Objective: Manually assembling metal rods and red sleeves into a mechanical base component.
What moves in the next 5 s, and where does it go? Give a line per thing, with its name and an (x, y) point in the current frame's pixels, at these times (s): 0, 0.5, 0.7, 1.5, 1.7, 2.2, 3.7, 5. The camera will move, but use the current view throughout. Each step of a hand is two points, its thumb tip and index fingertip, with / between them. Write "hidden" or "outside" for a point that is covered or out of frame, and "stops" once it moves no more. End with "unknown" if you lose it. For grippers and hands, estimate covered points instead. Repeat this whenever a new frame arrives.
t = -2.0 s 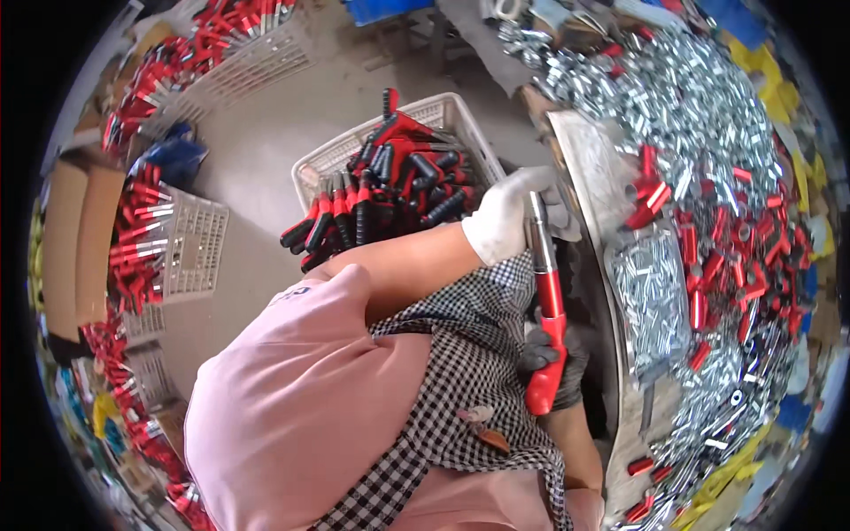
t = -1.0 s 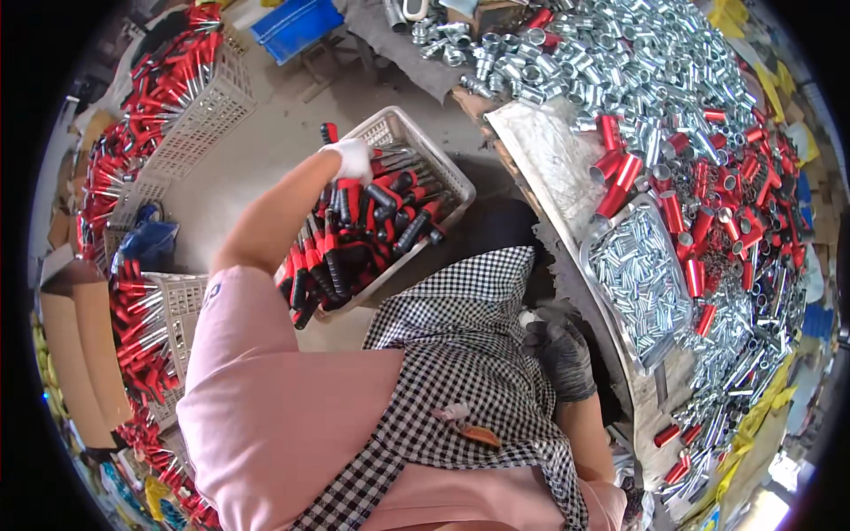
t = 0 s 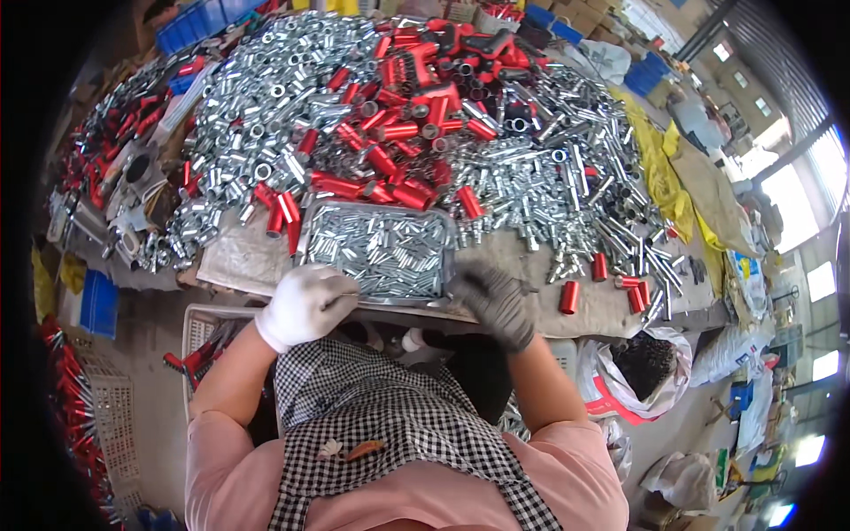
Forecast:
steel rod: hidden hidden hidden (488, 165) (506, 164) (410, 307) (439, 280) (419, 299)
left hand: (349, 300)/(353, 293) (420, 298)/(426, 287) (422, 301)/(430, 290) (434, 326)/(440, 311) (421, 318)/(430, 305) (401, 275)/(403, 264) (341, 115)/(348, 97) (312, 149)/(322, 142)
right hand: (453, 289)/(456, 268) (508, 168)/(510, 136) (505, 171)/(500, 147) (479, 178)/(501, 163) (504, 177)/(511, 163) (402, 325)/(405, 290) (440, 308)/(443, 283) (425, 325)/(415, 310)

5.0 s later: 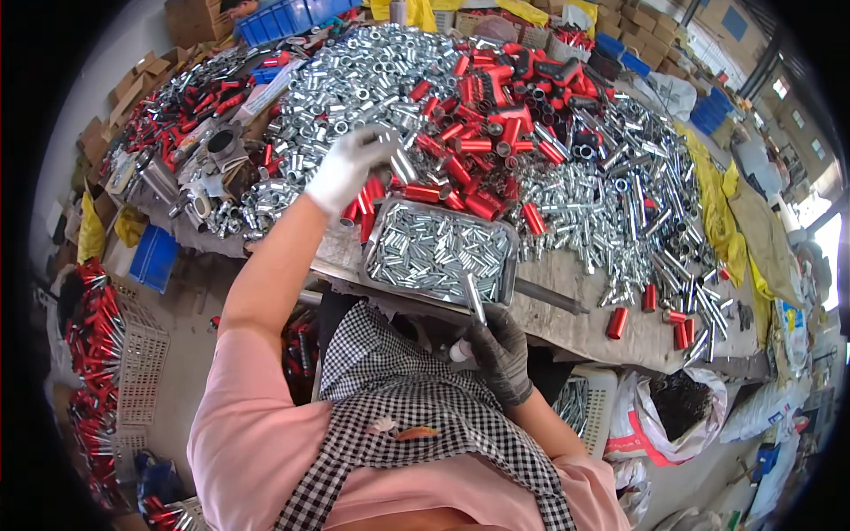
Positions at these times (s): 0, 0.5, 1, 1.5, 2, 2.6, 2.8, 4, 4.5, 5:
steel rod: (475, 300) (481, 343) (588, 311) (556, 328) (525, 330) (481, 337) (485, 336) (519, 287) (530, 278) (531, 269)
short steel sleeve: (401, 165) (471, 333) (603, 286) (541, 295) (496, 308) (461, 328) (466, 330) (501, 268) (515, 258) (516, 249)
small steel fitting: hidden hidden hidden (538, 248) (472, 292) (450, 323) (457, 311) (490, 257) (505, 244) (507, 235)
long slotted steel tube: hidden hidden hidden hidden hidden hidden hidden hidden (540, 150) (480, 123)
left hand: (394, 150)/(402, 146) (469, 350)/(490, 333) (527, 245)/(534, 237) (533, 236)/(535, 225) (458, 295)/(473, 284) (451, 344)/(460, 320) (455, 344)/(465, 321) (553, 162)/(560, 156) (529, 154)/(524, 139) (461, 114)/(442, 123)
right hand: (477, 324)/(470, 311) (465, 348)/(466, 312) (594, 318)/(572, 300) (556, 342)/(553, 321) (520, 343)/(518, 327) (467, 352)/(469, 319) (467, 349)/(470, 313) (509, 296)/(519, 283) (521, 285)/(525, 272) (518, 288)/(527, 271)

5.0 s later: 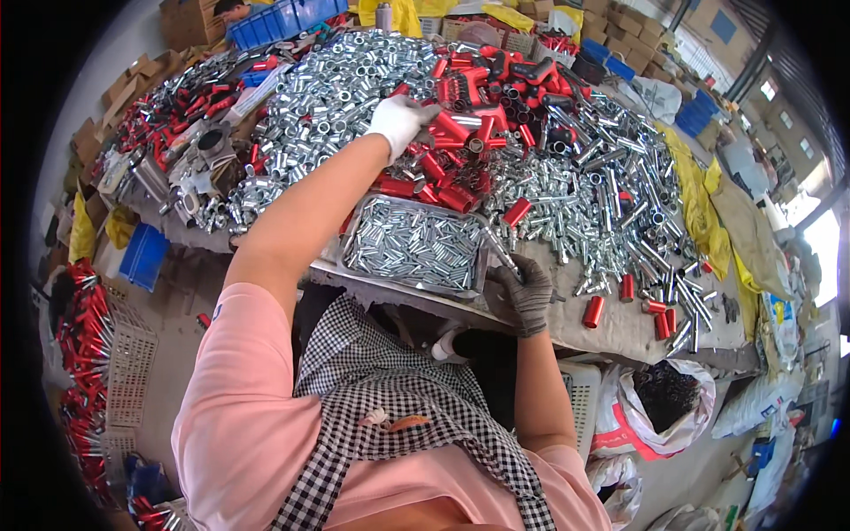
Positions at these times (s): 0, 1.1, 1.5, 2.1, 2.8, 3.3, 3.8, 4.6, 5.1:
steel rod: (506, 260) (491, 284) (457, 324) (452, 332) hidden hidden hidden hidden hidden
short steel sleeve: (491, 240) (470, 260) (425, 315) hidden hidden hidden hidden hidden hidden
small steel fitting: (482, 227) (460, 249) (407, 308) hidden hidden hidden hidden hidden hidden
long slotted steel tube: (456, 119) (410, 176) (422, 305) (442, 327) (456, 316) (450, 324) (436, 339) (524, 293) (531, 298)
red metal sleeve: (517, 211) (517, 211) (517, 211) (517, 211) (517, 211) (517, 211) (517, 211) (517, 211) (485, 241)
left hand: (437, 112)/(420, 120) (373, 161)/(377, 184) (394, 287)/(399, 297) (440, 303)/(431, 305) (440, 244)/(442, 238) (427, 319)/(428, 309) (420, 351)/(412, 326) (527, 222)/(515, 191) (482, 256)/(495, 235)
right hand: (493, 279)/(503, 262) (489, 302)/(500, 282) (449, 344)/(459, 320) (435, 350)/(439, 321) (458, 341)/(466, 315) (438, 343)/(453, 310) (434, 357)/(450, 322) (523, 335)/(520, 313) (532, 338)/(523, 316)

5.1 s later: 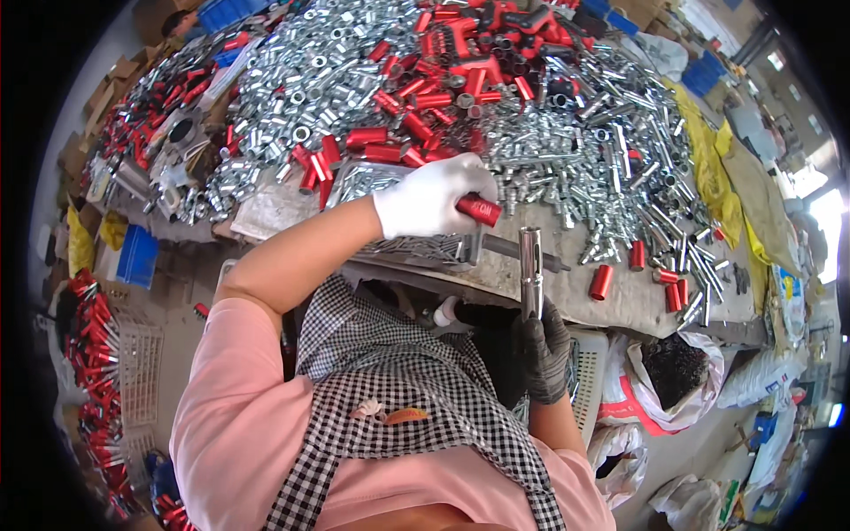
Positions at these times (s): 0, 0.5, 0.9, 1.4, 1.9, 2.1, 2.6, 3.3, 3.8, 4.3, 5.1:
long slotted steel tube: (531, 272) (452, 280) (399, 280) (391, 296) (372, 336) (366, 339) (360, 332) hidden hidden hidden (306, 282)
red metal sleeve: (478, 208) (399, 220) (368, 220) (377, 259) (377, 279) (374, 273) (368, 266) (415, 288) (374, 250) (375, 243) (398, 284)
dark coil spring: hidden hidden hidden hidden hidden hidden hidden (438, 272) (399, 232) (401, 226) (432, 287)
red and black pistol-grip handle: hidden hidden hidden hidden hidden hidden hidden hidden hidden (512, 105) (482, 293)
left hand: (475, 226)/(488, 201) (381, 230)/(408, 216) (357, 192)/(380, 183) (358, 229)/(390, 221) (381, 255)/(405, 254) (382, 288)/(398, 286) (383, 293)/(384, 294) (413, 306)/(407, 288) (378, 266)/(367, 255) (379, 259)/(370, 249) (373, 294)/(371, 277)
right hand: (532, 319)/(523, 291) (463, 324)/(459, 290) (425, 319)/(410, 298) (406, 314)/(394, 298) (384, 344)/(380, 327) (426, 232)/(429, 216) (419, 133)/(417, 121) (438, 271)/(429, 253) (461, 77)/(470, 63) (510, 82)/(538, 75) (469, 317)/(460, 274)

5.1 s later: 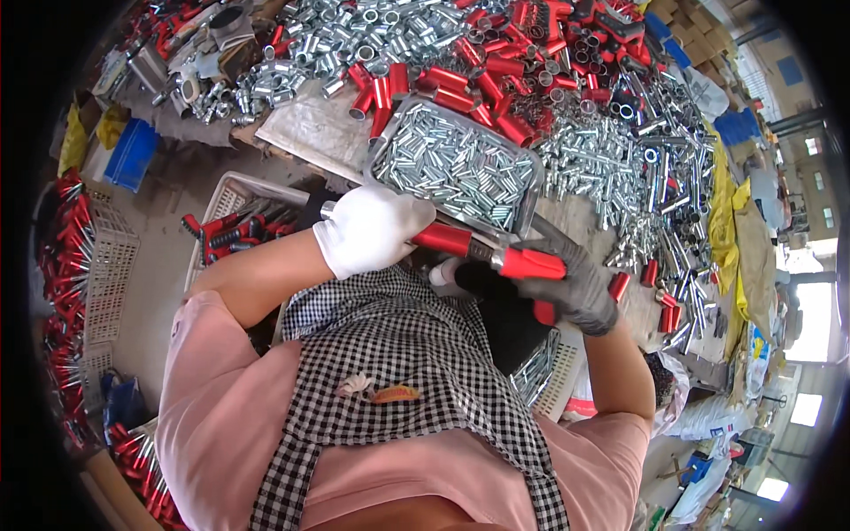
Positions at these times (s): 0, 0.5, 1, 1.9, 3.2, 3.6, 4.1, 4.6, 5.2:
long slotted steel tube: (340, 212) (353, 172) (372, 123) (363, 189) (472, 131) (436, 241) (431, 248) (388, 208) (391, 223)
red metal sleeve: (442, 238) (437, 297) (456, 229) (455, 259) (430, 200) hidden hidden hidden hidden
red and black pistol-grip handle: (534, 269) (494, 314) (483, 305) (501, 310) (402, 266) (345, 291) (335, 294) (323, 277) hidden
stepped steel nozzle: hidden hidden hidden hidden hidden hidden (447, 240) (403, 196) (409, 216)
left hand: (412, 242)/(418, 223) (406, 317)/(404, 305) (434, 191)/(449, 180) (427, 236)/(425, 224) (460, 138)/(480, 155) (434, 253)/(436, 257) (436, 262)/(452, 254) (400, 220)/(406, 212) (402, 235)/(399, 215)
right hand: (520, 290)/(513, 245) (487, 316)/(471, 298) (506, 267)/(450, 258) (482, 311)/(468, 292) (398, 308)/(424, 222) (587, 213)/(618, 207) (437, 254)/(429, 228) (461, 141)/(469, 113) (485, 96)/(499, 97)

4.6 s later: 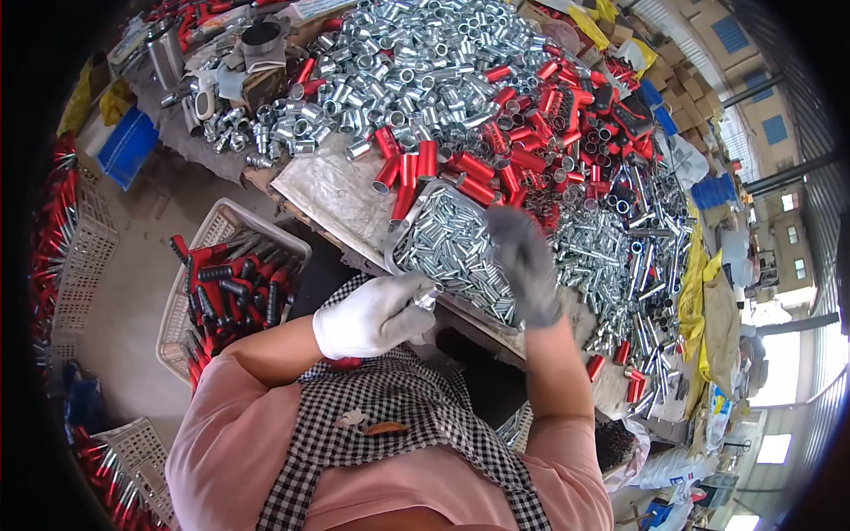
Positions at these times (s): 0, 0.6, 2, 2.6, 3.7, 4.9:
long slotted steel tube: (414, 304) (415, 317) (432, 339) (440, 334) (445, 351) hidden
red and black pistol-grip handle: (345, 361) hidden (337, 337) (338, 331) (347, 337) (451, 381)
stepped steel nozzle: (430, 295) (433, 314) (461, 335) (472, 335) (473, 357) hidden
left hand: (427, 319)/(429, 308) (426, 332)/(422, 310) (440, 358)/(433, 336) (441, 357)/(440, 331) (444, 370)/(446, 344) (440, 350)/(446, 356)
right hand: (487, 247)/(495, 214) (497, 180)/(509, 181) (443, 364)/(448, 302) (460, 352)/(465, 308) (457, 372)/(461, 325) (467, 382)/(452, 376)

